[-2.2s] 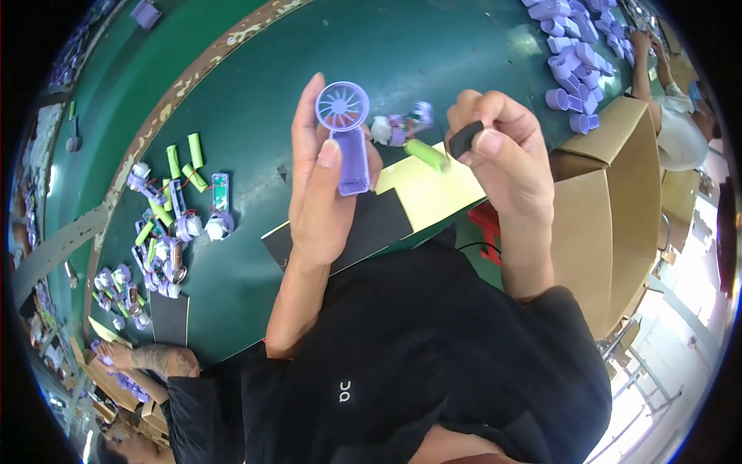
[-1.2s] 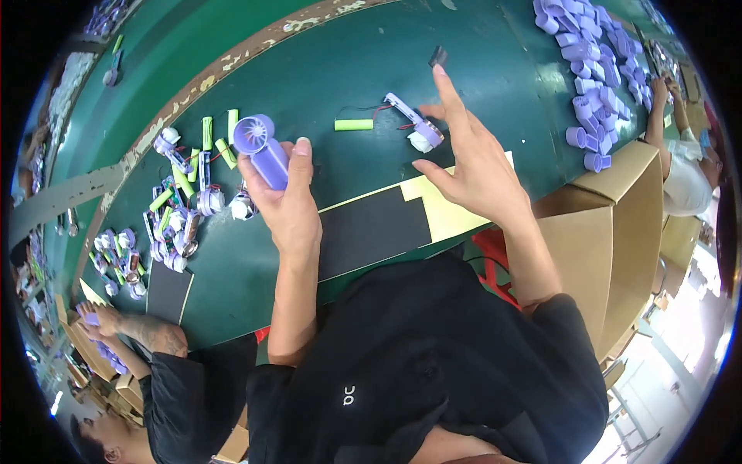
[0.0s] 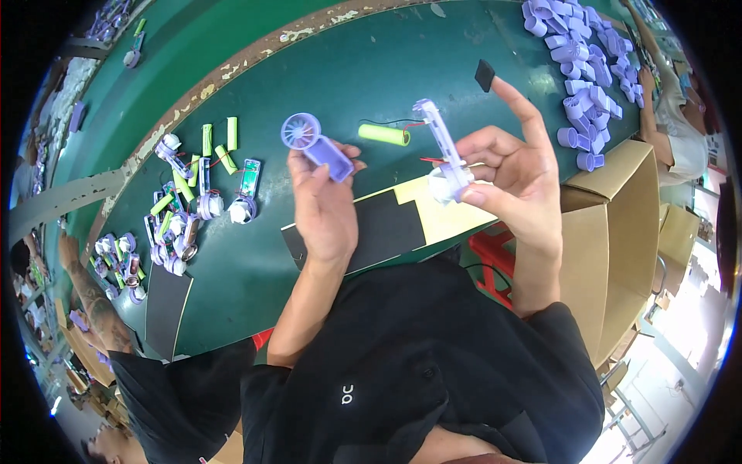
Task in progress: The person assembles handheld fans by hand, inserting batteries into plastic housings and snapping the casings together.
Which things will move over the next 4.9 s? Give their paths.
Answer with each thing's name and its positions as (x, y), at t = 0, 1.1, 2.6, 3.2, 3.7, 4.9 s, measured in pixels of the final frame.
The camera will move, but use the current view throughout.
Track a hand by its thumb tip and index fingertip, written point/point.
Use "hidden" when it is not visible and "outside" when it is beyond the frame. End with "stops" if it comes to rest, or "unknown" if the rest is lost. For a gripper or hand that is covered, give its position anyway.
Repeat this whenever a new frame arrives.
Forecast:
purple fan housing: (317, 146) (365, 131) (383, 134) (382, 130) (371, 129) (369, 124)
fan motor assembly with wired green battery: (443, 157) (427, 206) (407, 184) (410, 183) (402, 194) (398, 185)
black foam pad: (485, 75) (458, 101) (392, 159) (391, 154) (380, 152) (370, 142)
left hand: (315, 166)/(316, 134) (373, 158)/(340, 99) (384, 174)/(355, 99) (390, 170)/(349, 103) (385, 161)/(341, 109) (375, 167)/(346, 95)
right hand: (461, 194)/(492, 82) (448, 248)/(469, 110) (412, 158)/(409, 154) (416, 151)/(410, 147) (399, 148)/(394, 152) (441, 107)/(465, 45)

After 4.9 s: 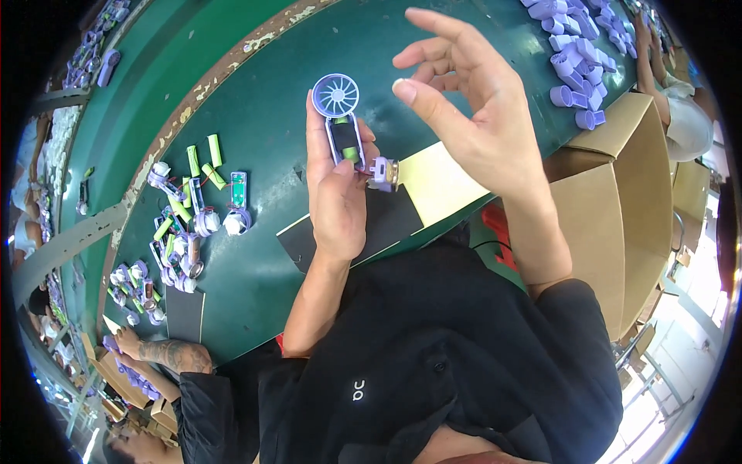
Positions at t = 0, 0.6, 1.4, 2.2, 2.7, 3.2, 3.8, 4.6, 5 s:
purple fan housing: (340, 118) (358, 118) (311, 118) (356, 131) (353, 127) (359, 125) (411, 127) (416, 158) (384, 128)
fan motor assembly with wired green battery: (381, 174) (390, 176) (370, 167) (392, 127) (393, 119) (393, 124) (427, 148) (433, 175) (384, 151)
black foam pad: (344, 136) (334, 133) (318, 129) (360, 150) hidden hidden hidden hidden hidden
left hand: (349, 160)/(315, 93) (358, 152)/(324, 96) (308, 164)/(291, 86) (357, 165)/(330, 105) (374, 175)/(323, 111) (375, 171)/(323, 103) (404, 181)/(387, 119) (419, 189)/(387, 134) (401, 180)/(381, 134)
right hand: (403, 87)/(417, 17) (357, 138)/(344, 88) (385, 130)/(377, 158) (391, 127)/(409, 73) (386, 129)/(401, 79) (375, 117)/(392, 81) (441, 46)/(408, 92) (426, 60)/(428, 109) (358, 91)/(376, 125)

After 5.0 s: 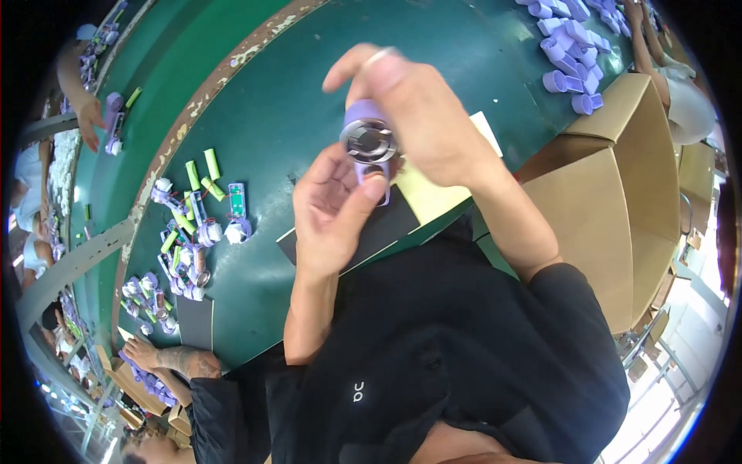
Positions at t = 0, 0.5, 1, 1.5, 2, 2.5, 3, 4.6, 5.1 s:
purple fan housing: (368, 130) (322, 135) (277, 53) (214, 43) (176, 42) (151, 43) (151, 43) hidden hidden
fan motor assembly with wired green battery: (371, 153) (301, 142) (270, 49) hidden hidden hidden hidden hidden hidden
purple fan housing: (561, 82) (561, 82) (561, 82) (561, 82) (561, 82) (561, 82) (571, 86) (314, 134) (332, 125)
fan motor assembly with wired green battery: (238, 213) (238, 213) (238, 213) (238, 213) (234, 197) (333, 140) (400, 146) (389, 100) (409, 134)
left hand: (391, 181)/(370, 135) (303, 168)/(334, 117) (277, 58)/(280, 53) outside/(160, 5) (128, 35)/(131, 33) outside (554, 88)/(552, 64) (318, 151)/(316, 108) (344, 152)/(325, 93)
right hand: (334, 97)/(362, 127) (472, 46)/(411, 74) (451, 59)/(423, 84) (416, 100)/(416, 100) (269, 223)/(243, 223) (337, 169)/(320, 142) (387, 155)/(397, 122) (432, 124)/(408, 89) (443, 163)/(422, 119)

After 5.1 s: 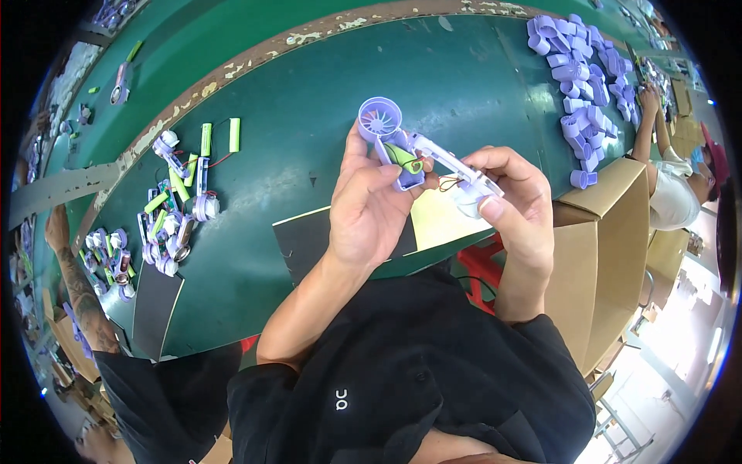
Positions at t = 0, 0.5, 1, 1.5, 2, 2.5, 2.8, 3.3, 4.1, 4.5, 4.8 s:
purple fan housing: (391, 142) (377, 138) (374, 150) (347, 139) (359, 148) (367, 148) (370, 149) (365, 144) (361, 143) (351, 135) (351, 134)
fan motor assembly with wired green battery: (460, 174) (437, 212) (427, 202) (392, 173) (404, 178) (406, 182) (402, 187) (400, 188) (398, 190) (388, 192) (392, 196)
black foam pad: hidden hidden hidden hidden hidden (438, 195) (386, 164) (376, 168) (367, 165) (359, 160) (352, 155)
left hand: (389, 170)/(379, 108) (387, 163)/(365, 97) (377, 185)/(360, 101) (358, 171)/(321, 102) (368, 176)/(320, 112) (373, 181)/(335, 107) (373, 183)/(330, 107) (372, 185)/(338, 101) (373, 176)/(319, 111) (361, 166)/(324, 106) (363, 163)/(318, 95)
right hand: (478, 206)/(466, 162) (452, 252)/(451, 200) (447, 234)/(445, 181) (432, 212)/(430, 189) (411, 225)/(411, 209) (449, 204)/(456, 193) (403, 162)/(402, 163) (399, 164)/(396, 164) (370, 164)/(363, 161) (363, 153)/(360, 148) (375, 176)/(361, 152)

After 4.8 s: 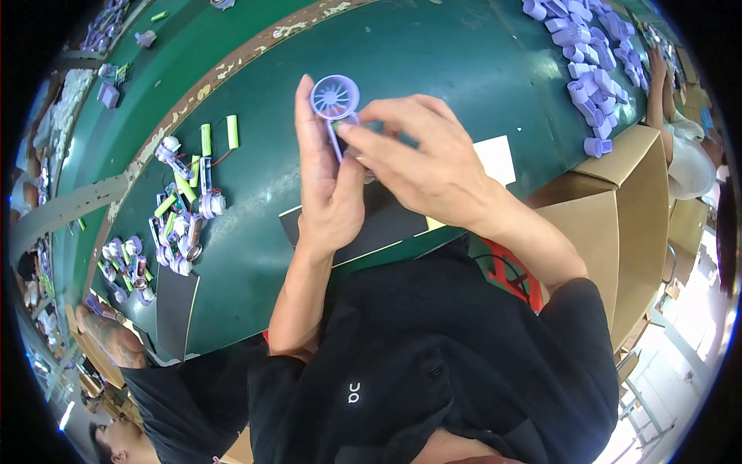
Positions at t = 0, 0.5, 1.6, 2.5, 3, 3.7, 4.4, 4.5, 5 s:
purple fan housing: (339, 116) (364, 130) (347, 117) (362, 130) (358, 120) (361, 128) (412, 136) (429, 138) (440, 130)
fan motor assembly with wired green battery: (393, 176) (400, 185) (394, 172) (407, 125) (395, 126) (396, 129) (425, 156) (452, 156) (462, 147)
black foam pad: (343, 137) (363, 143) (347, 142) (374, 156) (370, 139) hidden hidden hidden hidden
left hand: (358, 144)/(305, 83) (369, 159)/(316, 82) (359, 182)/(302, 73) (371, 186)/(323, 96) (362, 154)/(335, 79) (365, 195)/(340, 79) (400, 183)/(363, 84) (421, 190)/(357, 83) (417, 177)/(415, 139)
right hand: (371, 156)/(350, 132) (370, 150)/(364, 84) (390, 134)/(383, 178) (412, 139)/(419, 80) (395, 140)/(401, 94) (392, 131)/(399, 80) (404, 99)/(394, 83) (416, 64)/(400, 96) (452, 55)/(421, 91)

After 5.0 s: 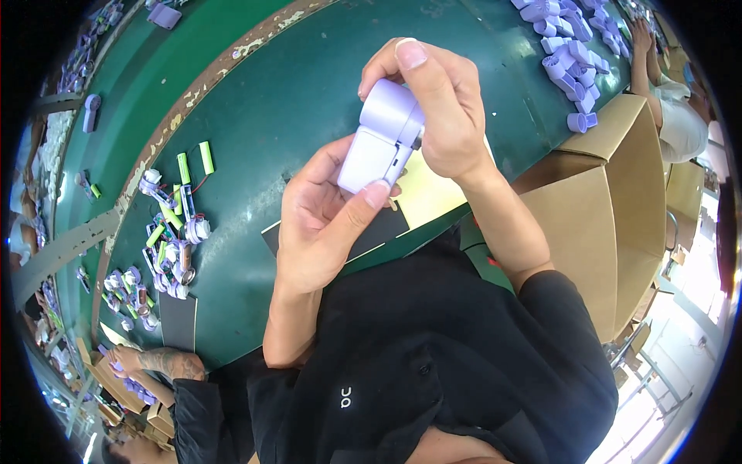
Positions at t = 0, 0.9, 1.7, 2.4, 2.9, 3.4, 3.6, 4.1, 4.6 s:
purple fan housing: (379, 137) (374, 151) (241, 91) (180, 36) (160, 18) outside stops
fan motor assembly with wired green battery: (406, 151) hidden (235, 82) (184, 28) (168, 11) outside stops
purple fan housing: hidden hidden outside outside outside outside outside outside (269, 139)
fan motor assembly with wired green battery: (192, 217) (192, 217) (192, 217) (192, 217) (244, 150) (383, 114) (388, 111) (402, 101) (414, 89)
left hand: (381, 182)/(378, 142) (393, 173)/(368, 129) (255, 106)/(258, 87) (145, 31)/(119, 37) (148, 7)/(124, 7) (519, 30)/(512, 11) (545, 16)/outside unknown
right hand: (394, 51)/(372, 93) (382, 64)/(388, 105) (383, 83)/(381, 84) (243, 225)/(223, 218) (255, 189)/(230, 166) (383, 140)/(381, 118) (382, 137)/(384, 107) (395, 124)/(413, 92) (420, 117)/(425, 77)

